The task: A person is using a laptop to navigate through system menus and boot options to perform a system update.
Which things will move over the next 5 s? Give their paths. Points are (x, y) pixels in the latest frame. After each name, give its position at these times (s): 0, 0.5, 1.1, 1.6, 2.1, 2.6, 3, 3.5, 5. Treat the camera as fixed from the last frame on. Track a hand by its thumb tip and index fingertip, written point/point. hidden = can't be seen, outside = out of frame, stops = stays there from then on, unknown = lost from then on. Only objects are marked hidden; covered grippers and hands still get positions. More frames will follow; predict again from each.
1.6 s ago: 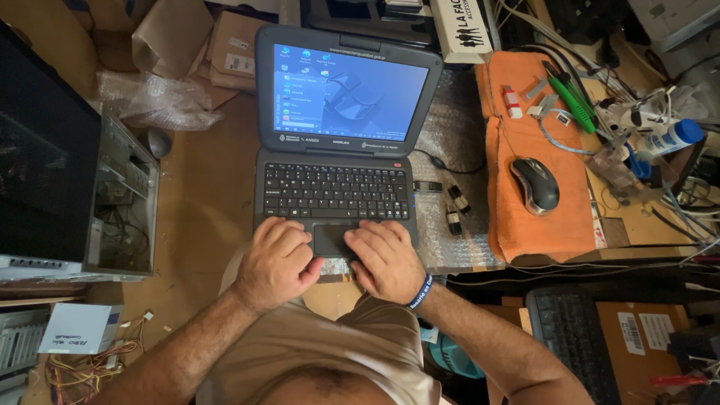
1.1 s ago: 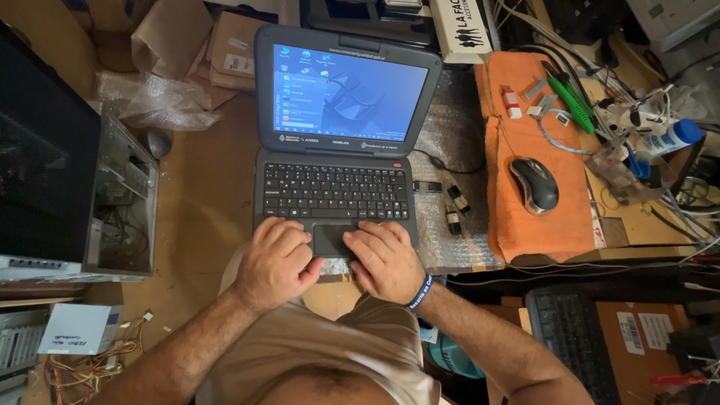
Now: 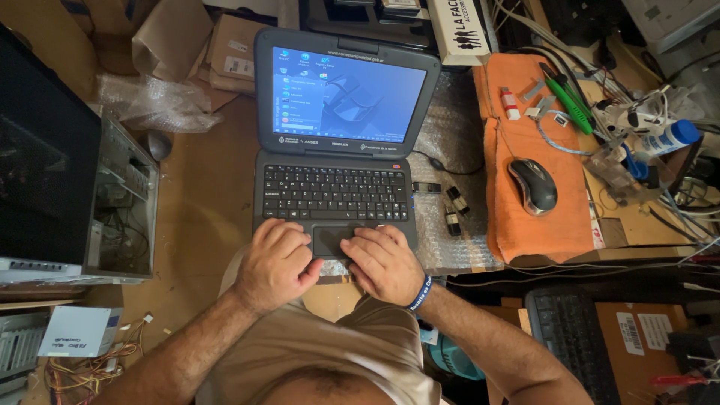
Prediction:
right hand: (350, 269)/(341, 243) (350, 268)/(343, 240) (351, 267)/(344, 239) (355, 267)/(356, 248) stops

